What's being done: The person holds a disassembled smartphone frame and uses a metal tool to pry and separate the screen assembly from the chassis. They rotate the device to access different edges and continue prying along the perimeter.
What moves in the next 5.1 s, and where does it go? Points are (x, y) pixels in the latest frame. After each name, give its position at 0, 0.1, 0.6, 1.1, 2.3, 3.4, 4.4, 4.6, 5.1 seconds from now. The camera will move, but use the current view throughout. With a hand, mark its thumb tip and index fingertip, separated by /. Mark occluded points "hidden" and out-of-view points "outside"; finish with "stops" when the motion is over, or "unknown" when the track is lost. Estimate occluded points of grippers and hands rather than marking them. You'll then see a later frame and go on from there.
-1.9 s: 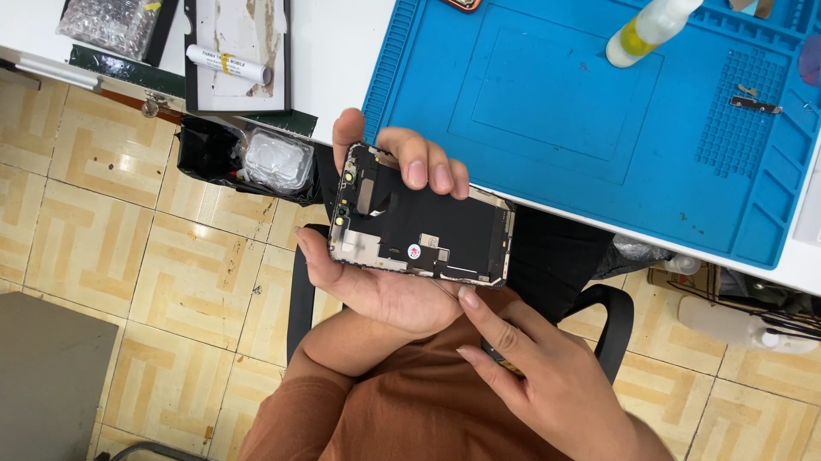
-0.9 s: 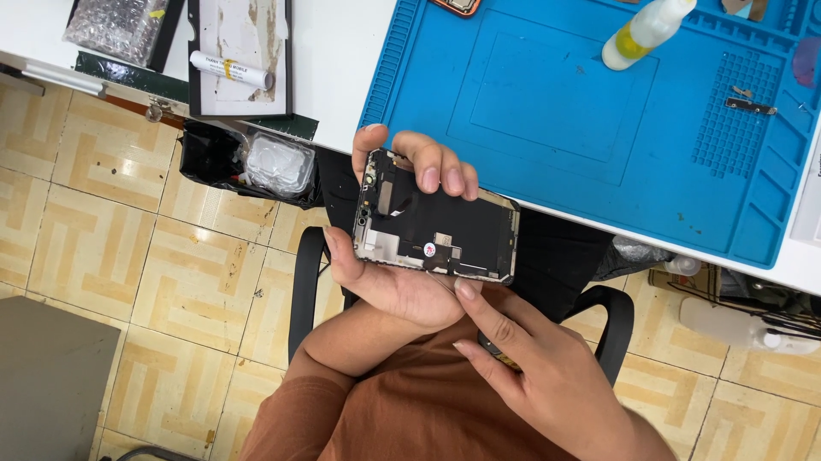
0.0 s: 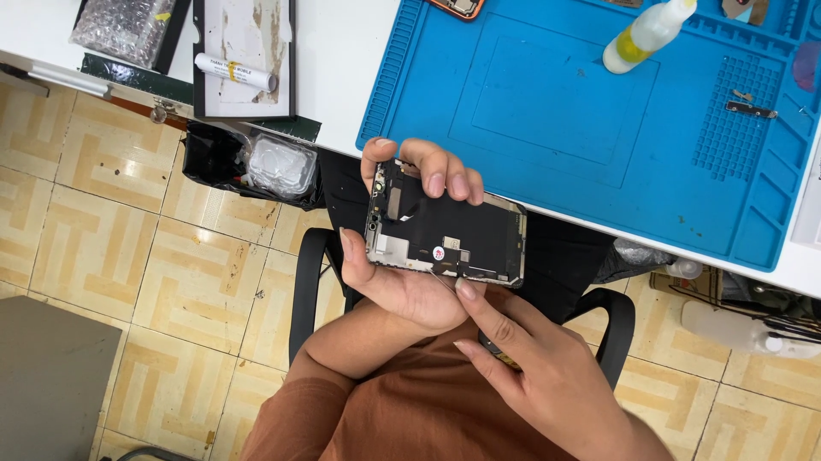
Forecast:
black and yellow rotary tool with thin metal tip: (496, 348) (498, 351) (499, 348) (497, 350) (490, 355) (481, 364) stops
left hand: (349, 232)/(392, 157) (347, 231)/(391, 157) (353, 231)/(398, 154) (370, 232)/(405, 163) (354, 228)/(398, 197) (357, 264)/(394, 208) (377, 272)/(404, 217) stops
right hand: (464, 349)/(467, 288) (465, 352)/(467, 288) (466, 349)/(468, 288) (463, 350)/(466, 287) (457, 358)/(460, 290) (447, 368)/(450, 298) (446, 374)/(453, 306) stops

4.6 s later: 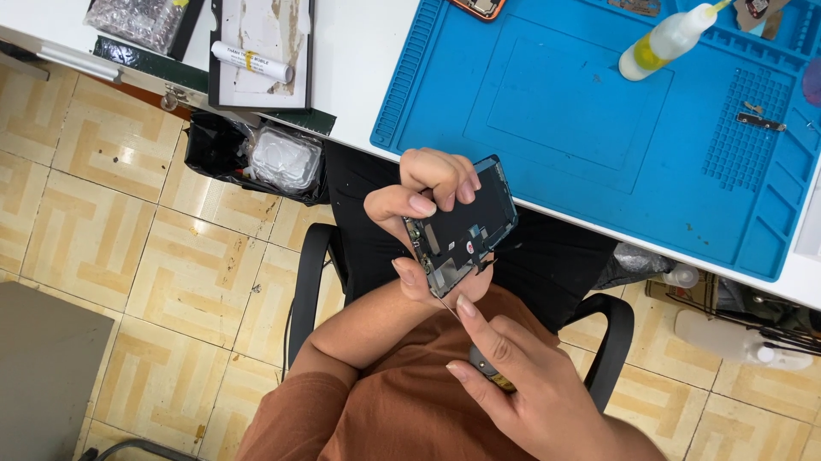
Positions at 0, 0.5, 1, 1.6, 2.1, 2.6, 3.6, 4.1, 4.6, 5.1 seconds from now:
black smartphone screen assembly: (460, 224) (460, 223) (455, 216) (393, 240) (399, 237) (402, 237) (409, 230) (407, 230) (409, 237) (458, 307)
black and yellow rotary tool with thin metal tip: (489, 365) (489, 365) (494, 374) (494, 361) (492, 361) (490, 361) (480, 359) (474, 359) (540, 346) (556, 311)
left hand: (402, 263)/(430, 209) (405, 262)/(430, 208) (382, 253)/(436, 231) (371, 365)/(408, 291) (384, 355)/(415, 284) (383, 353)/(418, 280) (389, 310)/(392, 298) (403, 274)/(388, 295) (378, 337)/(380, 307) (406, 446)/(417, 428)
right hand: (456, 369)/(467, 302) (458, 370)/(466, 302) (460, 383)/(471, 308) (464, 366)/(487, 295) (459, 366)/(480, 296) (456, 368)/(478, 296) (446, 366)/(467, 297) (441, 367)/(460, 297) (530, 335)/(548, 248) (535, 257)/(505, 206)

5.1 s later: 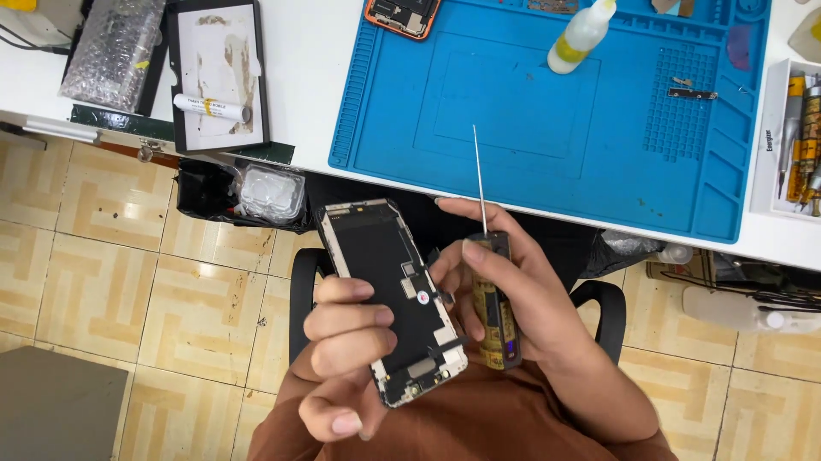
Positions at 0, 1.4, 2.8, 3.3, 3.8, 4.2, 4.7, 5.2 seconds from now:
black smartphone screen assembly: (391, 301) (363, 213) (312, 238) (313, 234) (290, 246) (276, 263) (272, 279) (276, 296)
black and yellow rotary tool with thin metal tip: (494, 295) (524, 339) (440, 357) stops
left hand: (355, 434)/(353, 413) (293, 187)/(403, 126) (248, 232)/(319, 149) (257, 226)/(321, 147) (244, 254)/(289, 159) (251, 280)/(260, 176) (263, 305)/(242, 200) (282, 314)/(243, 217)
right hand: (462, 247)/(440, 206) (496, 347)/(534, 270) (414, 366)/(424, 318) (414, 365)/(422, 316) (409, 365)/(416, 318) (419, 360)/(430, 311) (420, 355)/(431, 304) (415, 359)/(423, 306)

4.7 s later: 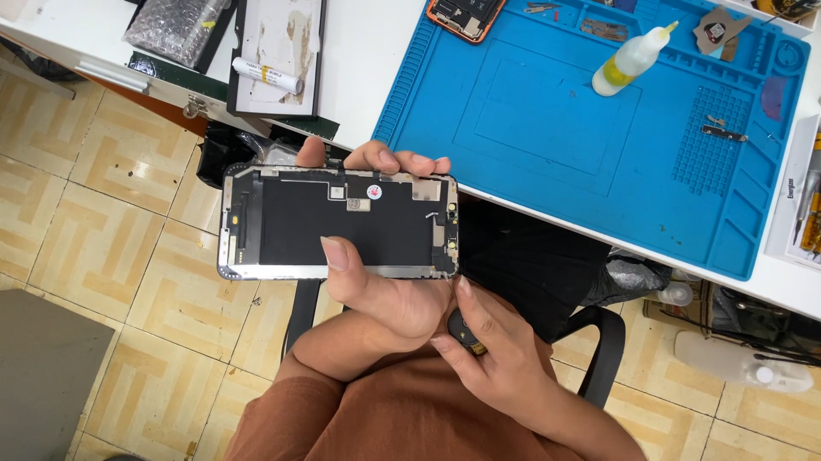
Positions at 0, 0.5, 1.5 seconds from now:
black smartphone screen assembly: (339, 223) (342, 238) (536, 184)
black and yellow rotary tool with thin metal tip: (466, 330) (463, 332) (608, 366)
left hand: (333, 241)/(320, 147) (350, 252)/(319, 162) (552, 185)/(550, 169)
right hand: (439, 335)/(463, 284) (435, 337)/(456, 284) (587, 354)/(635, 300)

